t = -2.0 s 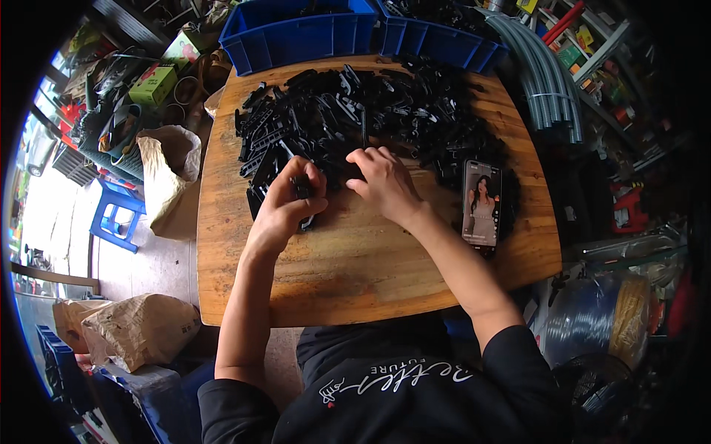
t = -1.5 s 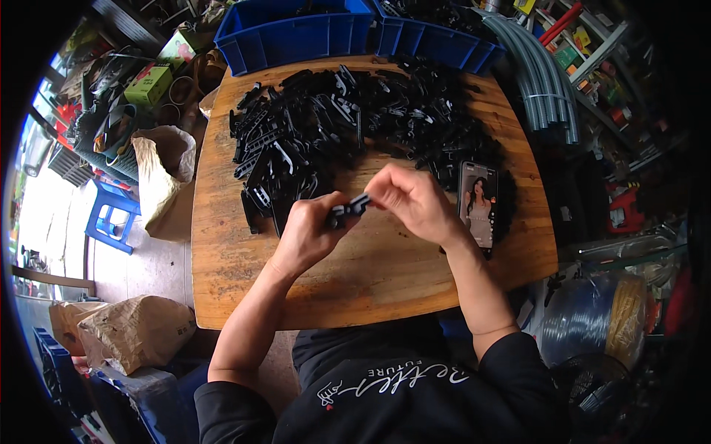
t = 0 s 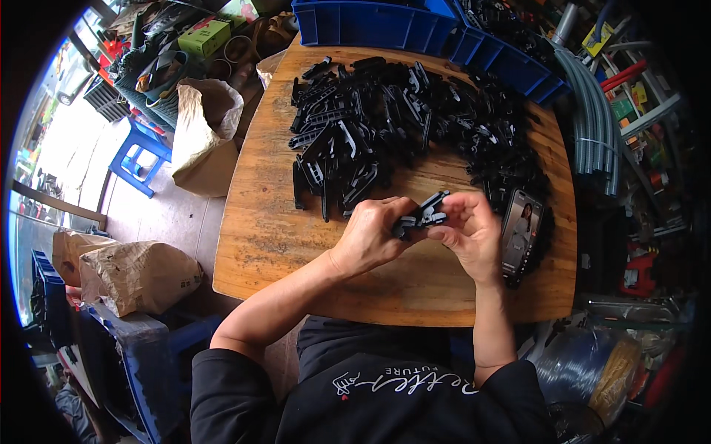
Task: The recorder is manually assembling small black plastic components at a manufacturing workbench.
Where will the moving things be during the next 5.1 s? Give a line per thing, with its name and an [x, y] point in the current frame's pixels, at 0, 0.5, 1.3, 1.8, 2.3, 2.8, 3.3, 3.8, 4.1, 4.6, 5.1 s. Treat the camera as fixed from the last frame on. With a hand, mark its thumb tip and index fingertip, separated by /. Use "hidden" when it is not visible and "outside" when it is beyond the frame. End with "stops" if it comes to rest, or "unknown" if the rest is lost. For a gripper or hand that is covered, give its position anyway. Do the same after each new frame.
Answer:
bunch of black plastic clips: [421, 215] [419, 225] [374, 187] [383, 179] [392, 189] [391, 184] [403, 192] [411, 206] [417, 217] [409, 213] hidden
small black plastic lever: hidden hidden hidden hidden hidden [451, 183] [435, 209] hidden hidden hidden hidden
left hand: [428, 235]/[413, 217] [426, 238]/[412, 225] [401, 194]/[403, 189] [396, 203]/[403, 194] [400, 203]/[404, 196] [399, 200]/[402, 192] [406, 214]/[407, 203] [416, 228]/[407, 210] [424, 236]/[413, 217] [423, 233]/[408, 224] outside
right hand: [430, 230]/[440, 199] [425, 232]/[435, 210] [428, 183]/[429, 169] [486, 173]/[487, 159] [464, 193]/[455, 180] [458, 188]/[460, 177] [435, 218]/[437, 204] [428, 219]/[434, 198] [429, 228]/[436, 203] [449, 211]/[434, 208] [429, 195]/[432, 167]

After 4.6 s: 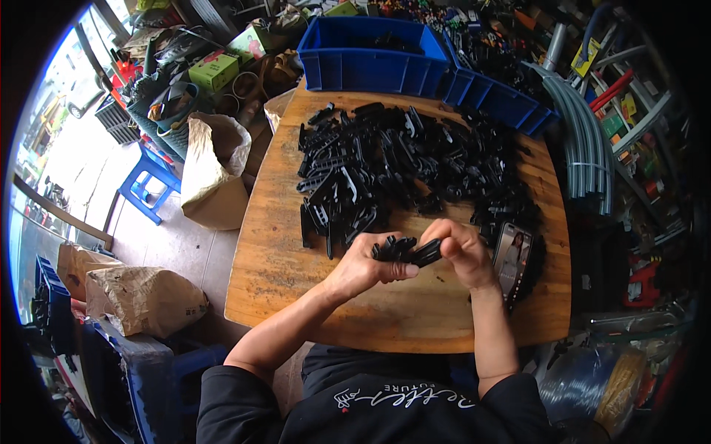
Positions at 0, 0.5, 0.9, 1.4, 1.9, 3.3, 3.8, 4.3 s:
bunch of black plastic clips: hidden hidden hidden [400, 207] [414, 237] [395, 225] [378, 223] [400, 232]
small black plastic lever: hidden hidden hidden hidden hidden hidden [433, 224] [436, 246]
left hand: [419, 269]/[406, 261] outside [389, 200]/[394, 191] [396, 219]/[403, 212] [409, 257]/[414, 235] [412, 239]/[406, 232] [389, 231]/[396, 221] [406, 248]/[407, 242]
right hand: [441, 250]/[429, 247] [427, 233]/[429, 208] [424, 239]/[428, 229] [435, 234]/[437, 225] [429, 255]/[431, 240] [424, 210]/[430, 204] [432, 233]/[427, 217] [446, 247]/[437, 236]

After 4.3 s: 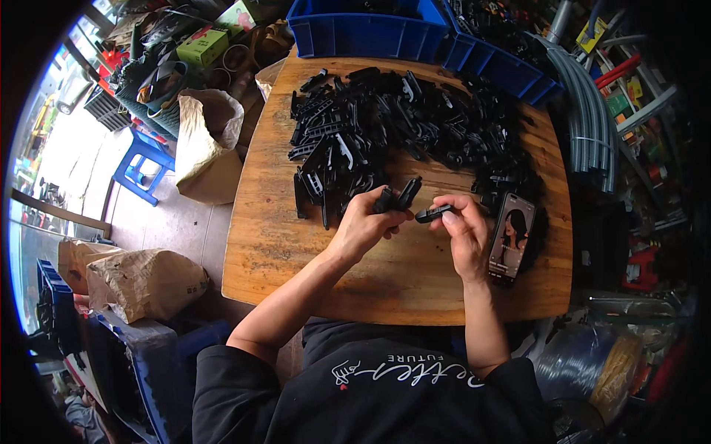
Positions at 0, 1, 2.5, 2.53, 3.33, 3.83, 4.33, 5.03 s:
bunch of black plastic clips: [396, 199] [413, 223] [383, 198] [382, 197] [385, 200] [384, 200] [404, 205] [403, 211]
left hand: [402, 215]/[403, 208] [423, 235]/[411, 218] [397, 215]/[396, 192] [397, 215]/[395, 193] [400, 215]/[396, 207] [401, 214]/[397, 202] [405, 217]/[403, 202] [407, 240]/[410, 209]
right hand: [443, 214]/[434, 202] [422, 227]/[429, 208] [415, 238]/[421, 226] [417, 235]/[424, 224] [451, 223]/[450, 212] [434, 228]/[429, 213] [422, 220]/[426, 205] [421, 226]/[434, 210]

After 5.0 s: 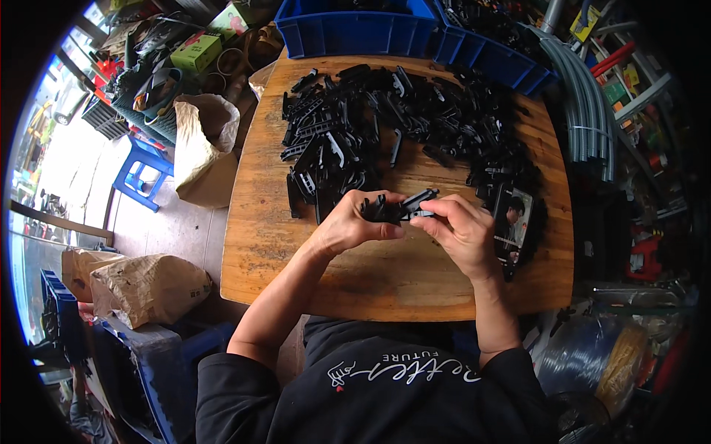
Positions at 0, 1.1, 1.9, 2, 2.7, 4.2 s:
bunch of black plastic clips: [397, 208] [401, 213] [356, 161] [346, 141] hidden hidden
left hand: [402, 237]/[405, 205] [406, 230]/[405, 203] [383, 182]/[377, 161] [371, 154]/[367, 138] [390, 162]/[406, 154] [419, 239]/[408, 231]
right hand: [415, 222]/[427, 206] [410, 229]/[421, 204] [427, 190]/[440, 159] [431, 189]/[441, 159] [434, 190]/[436, 180] [424, 223]/[430, 219]

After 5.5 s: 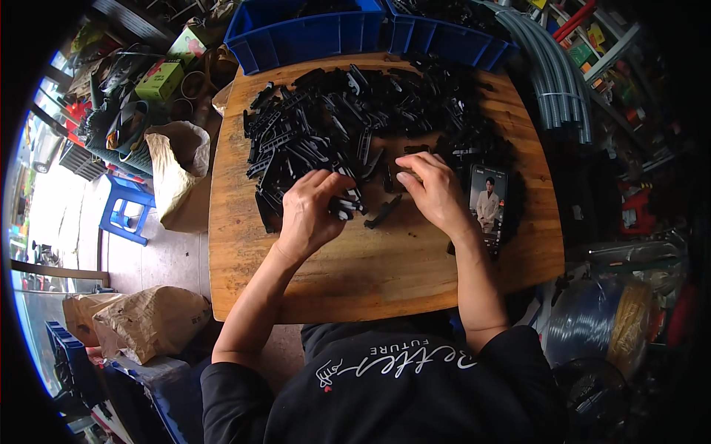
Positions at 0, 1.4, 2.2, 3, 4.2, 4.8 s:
bunch of black plastic clips: [345, 204] [333, 182] [370, 204] [378, 222] [331, 192] [360, 203]
left hand: [344, 203]/[351, 185] [345, 194]/[351, 188] [382, 221]/[371, 203] [383, 237]/[378, 221] [343, 201]/[350, 187] [370, 219]/[368, 200]
right hand: [403, 176]/[402, 160] [406, 171]/[405, 159] [383, 212]/[384, 189] [391, 221]/[400, 210] [402, 167]/[406, 159] [389, 206]/[391, 192]

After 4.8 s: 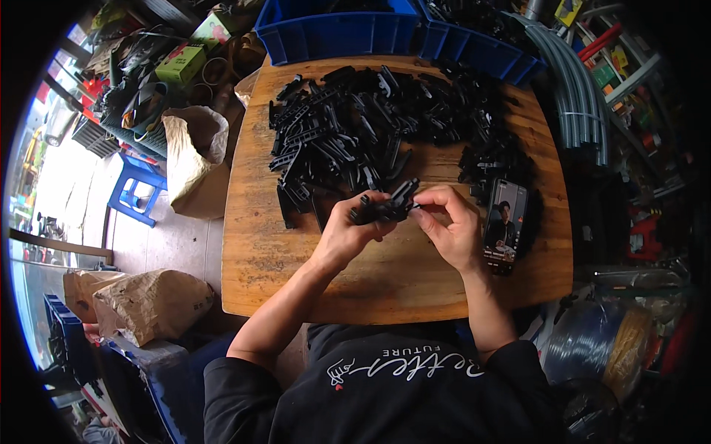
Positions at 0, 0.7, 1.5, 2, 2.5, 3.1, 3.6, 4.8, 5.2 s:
bunch of black plastic clips: [383, 206] [392, 214] [394, 217] [388, 224] [396, 223] [400, 225] [394, 222] [391, 239] [392, 226]
left hand: [391, 223]/[390, 204] [393, 232]/[390, 205] [401, 234]/[391, 214] [397, 236]/[389, 214] [397, 236]/[394, 205] [388, 236]/[393, 205] [397, 233]/[390, 208] [372, 243]/[388, 220] [378, 239]/[393, 210]
right hand: [412, 212]/[416, 198] [413, 226]/[424, 215] [411, 227]/[425, 206] [400, 230]/[414, 207] [411, 237]/[421, 187] [408, 231]/[422, 190] [406, 228]/[418, 208] [402, 239]/[412, 221] [406, 238]/[411, 220]

